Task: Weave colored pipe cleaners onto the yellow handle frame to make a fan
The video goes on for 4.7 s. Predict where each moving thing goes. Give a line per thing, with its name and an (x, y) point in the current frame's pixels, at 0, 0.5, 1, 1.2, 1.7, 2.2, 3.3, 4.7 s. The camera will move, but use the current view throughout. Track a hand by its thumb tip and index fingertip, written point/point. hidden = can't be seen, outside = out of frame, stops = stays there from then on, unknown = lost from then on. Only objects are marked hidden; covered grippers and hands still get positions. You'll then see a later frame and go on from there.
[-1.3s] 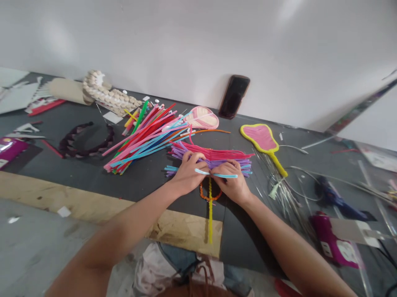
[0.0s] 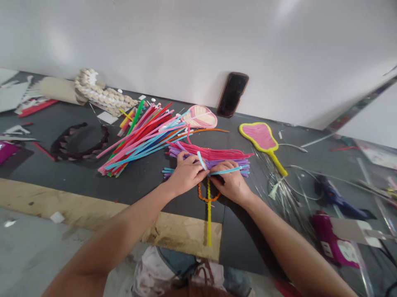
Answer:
left hand: (207, 170)/(204, 174) (207, 171)/(206, 174) (206, 172)/(207, 171) (206, 172)/(206, 172) (205, 171)/(204, 173) (203, 170)/(202, 174) (196, 172)/(206, 163) (203, 182)/(209, 178)
right hand: (211, 175)/(209, 174) (212, 174)/(208, 172) (218, 178)/(204, 166) (215, 175)/(203, 162) (218, 178)/(209, 176) (220, 180)/(211, 178) (217, 183)/(210, 178) (217, 182)/(209, 173)

